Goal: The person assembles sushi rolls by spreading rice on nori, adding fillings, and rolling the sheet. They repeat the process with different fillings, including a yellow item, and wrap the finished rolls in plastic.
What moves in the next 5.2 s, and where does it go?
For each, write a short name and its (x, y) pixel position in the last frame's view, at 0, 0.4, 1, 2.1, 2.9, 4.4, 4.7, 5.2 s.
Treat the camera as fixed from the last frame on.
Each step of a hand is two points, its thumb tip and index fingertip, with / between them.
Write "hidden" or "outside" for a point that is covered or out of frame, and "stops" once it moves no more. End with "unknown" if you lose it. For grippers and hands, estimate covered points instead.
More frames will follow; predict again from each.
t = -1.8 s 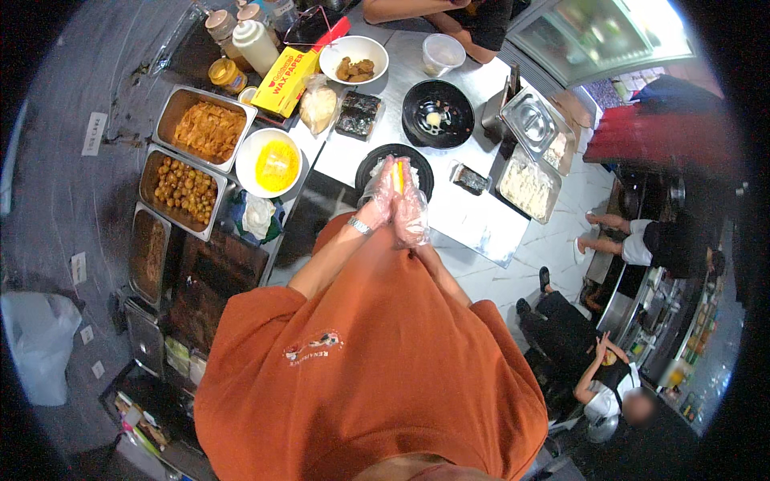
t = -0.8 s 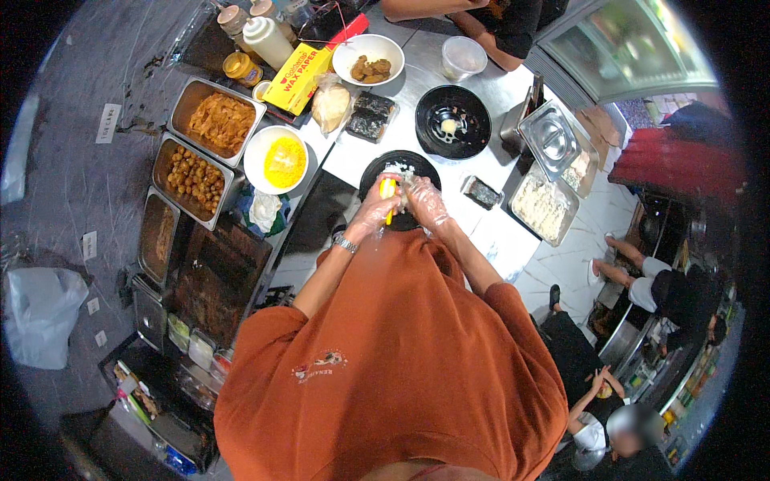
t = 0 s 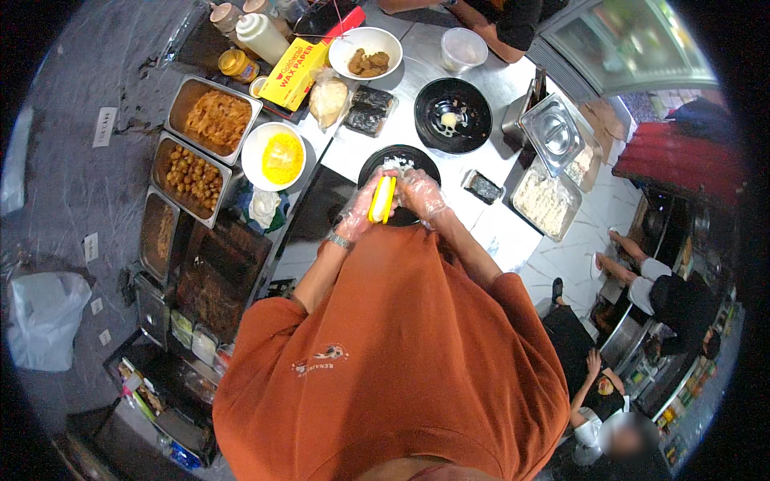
yellow rice mold with white rice filling: (383, 198) (384, 194) (389, 196) (392, 194) (392, 191) (384, 189) (392, 188) (387, 179)
left hand: (376, 171)/(396, 177) (376, 168)/(393, 175) (383, 171)/(394, 168) (391, 169)/(392, 168) (383, 163)/(389, 166) (374, 163)/(385, 166) (389, 164)/(390, 163) (395, 162)/(389, 161)
right hand: (402, 192)/(400, 184) (409, 185)/(408, 175) (398, 181)/(391, 170) (398, 181)/(393, 173) (405, 201)/(400, 190) (410, 191)/(408, 178) (402, 189)/(397, 178) (395, 203)/(397, 178)

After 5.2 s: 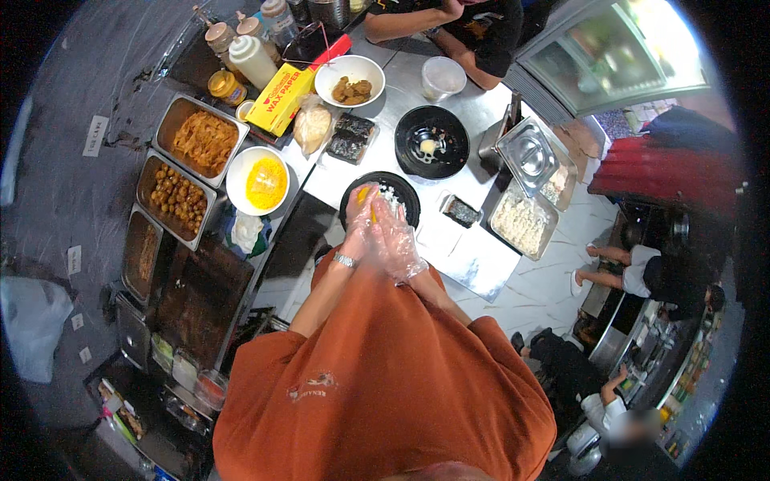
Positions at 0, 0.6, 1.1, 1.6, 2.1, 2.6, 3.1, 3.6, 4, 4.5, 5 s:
yellow rice mold with white rice filling: (368, 204) (371, 218) (372, 229) (371, 229) (373, 227) (371, 217) (365, 227) (364, 230) (363, 225) (373, 220) (374, 227)
left hand: (375, 188)/(369, 187) (367, 192)/(378, 188) (366, 206)/(377, 198) (363, 206)/(380, 200) (369, 201)/(379, 192) (374, 205)/(367, 187) (379, 223)/(382, 211) (382, 228)/(380, 215) (376, 212)/(377, 208) (393, 235)/(381, 211) (392, 232)/(386, 220)
right hand: (376, 227)/(377, 203) (382, 228)/(372, 204) (386, 225)/(373, 205) (387, 225)/(374, 207) (380, 221)/(381, 201) (377, 225)/(375, 207) (399, 209)/(399, 200) (390, 220)/(391, 216) (384, 215)/(381, 211) (384, 201)/(380, 199) (386, 206)/(376, 202)

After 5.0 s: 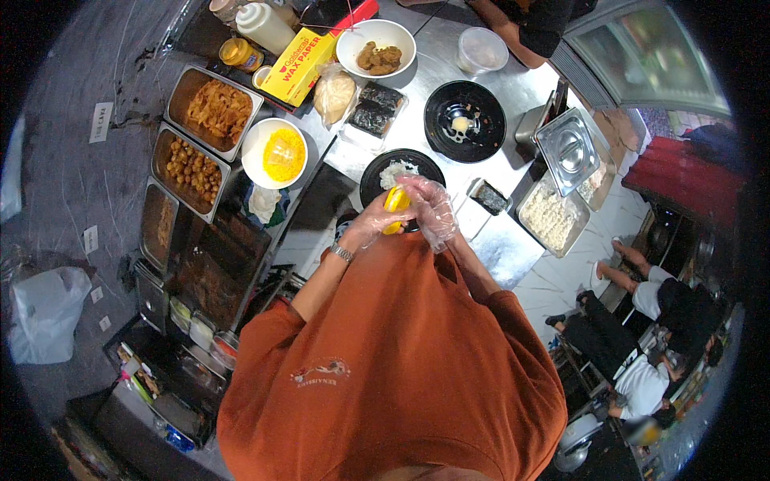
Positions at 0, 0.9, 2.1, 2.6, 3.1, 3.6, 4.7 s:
yellow rice mold with white rice filling: (396, 208) (394, 193) (396, 191) (393, 187) (389, 188) (391, 199) (385, 200)
left hand: (415, 214)/(410, 198) (417, 207)/(411, 184) (413, 199)/(397, 182) (407, 197)/(396, 184) (407, 200)/(403, 185) (404, 201)/(406, 195) (369, 165)/(396, 177)
right hand: (410, 188)/(399, 183) (413, 189)/(403, 170) (409, 184)/(402, 174) (393, 198)/(398, 172) (400, 198)/(401, 172) (389, 229)/(393, 169) (380, 225)/(384, 167)

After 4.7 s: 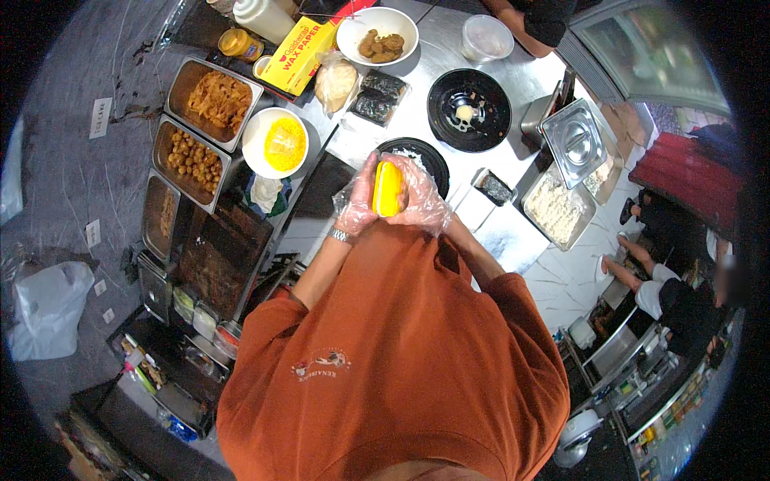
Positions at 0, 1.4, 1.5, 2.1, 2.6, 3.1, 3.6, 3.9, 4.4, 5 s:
yellow rice mold with white rice filling: (387, 189) (389, 185) (390, 185) (398, 187) stops
left hand: (371, 153)/(399, 166) (375, 158)/(394, 173) (376, 158)/(394, 173) (388, 161)/(407, 179) (385, 163)/(404, 170) (391, 166)/(403, 181) (393, 170)/(406, 182) (388, 169)/(405, 179) (397, 172)/(414, 173) (395, 185)/(404, 179)
right hand: (382, 214)/(386, 156) (416, 175)/(410, 163) (417, 174)/(410, 161) (406, 186)/(402, 162) (401, 183)/(401, 158) (409, 175)/(405, 161) (403, 176)/(399, 166) (400, 179)/(399, 162) (408, 172)/(402, 165) (397, 188)/(403, 161)

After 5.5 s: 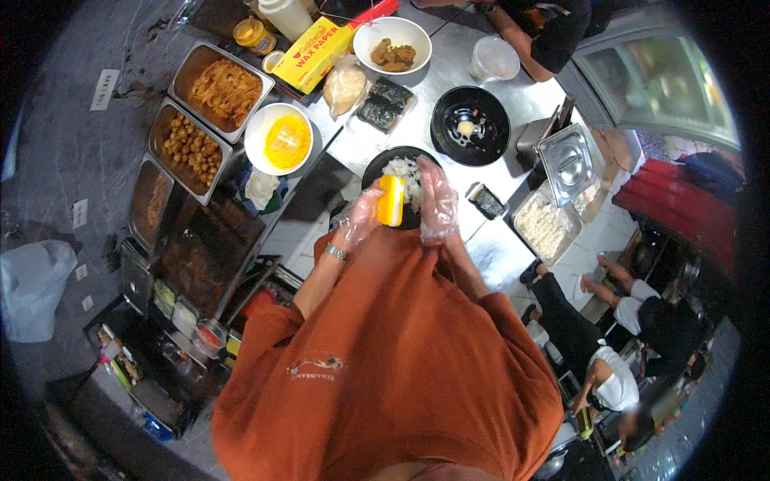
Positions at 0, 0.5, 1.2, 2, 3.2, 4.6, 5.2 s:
yellow rice mold with white rice filling: (390, 200) (388, 198) (402, 190) (397, 184) (397, 186) (395, 177) (395, 180)
left hand: (380, 188)/(393, 181) (377, 184)/(396, 183) (398, 165)/(408, 168) (389, 163)/(403, 174) (394, 164)/(397, 168) (403, 175)/(405, 162) (398, 170)/(401, 150)
right hand: (412, 180)/(416, 160) (405, 191)/(396, 177) (416, 179)/(416, 164) unknown

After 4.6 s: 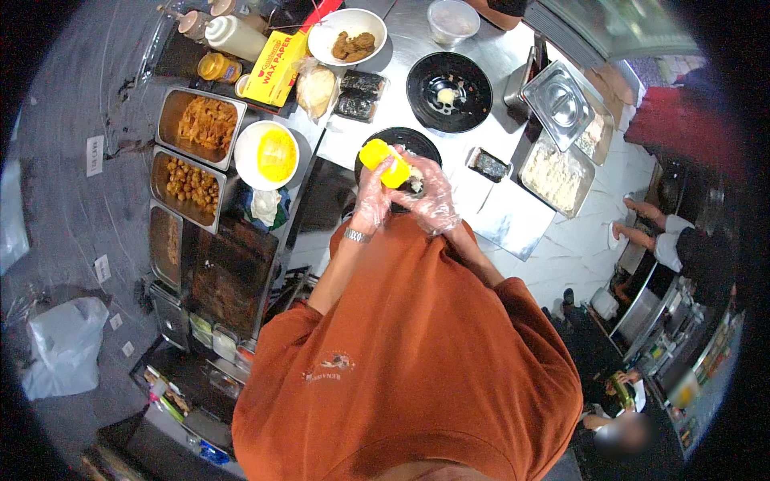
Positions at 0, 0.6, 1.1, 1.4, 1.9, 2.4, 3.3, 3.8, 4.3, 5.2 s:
yellow rice mold with white rice filling: (384, 164) (384, 166) (382, 159) (383, 157) (392, 167) (394, 164) (385, 152) (391, 147) (387, 140) (381, 147)
left hand: (391, 159)/(392, 146) (383, 156)/(383, 135) (386, 140)/(369, 138) (387, 137)/(370, 136) (403, 159)/(385, 141) (402, 156)/(390, 142) (387, 142)/(378, 134) (389, 130)/(381, 125) (390, 125)/(378, 116) (377, 130)/(392, 128)
right hand: (396, 189)/(406, 160) (390, 191)/(393, 167) (418, 170)/(402, 161) (414, 165)/(399, 150) (457, 160)/(421, 135) (461, 148)/(430, 128) (415, 156)/(400, 140) (387, 168)/(401, 133) (389, 156)/(399, 129) (397, 164)/(409, 128)

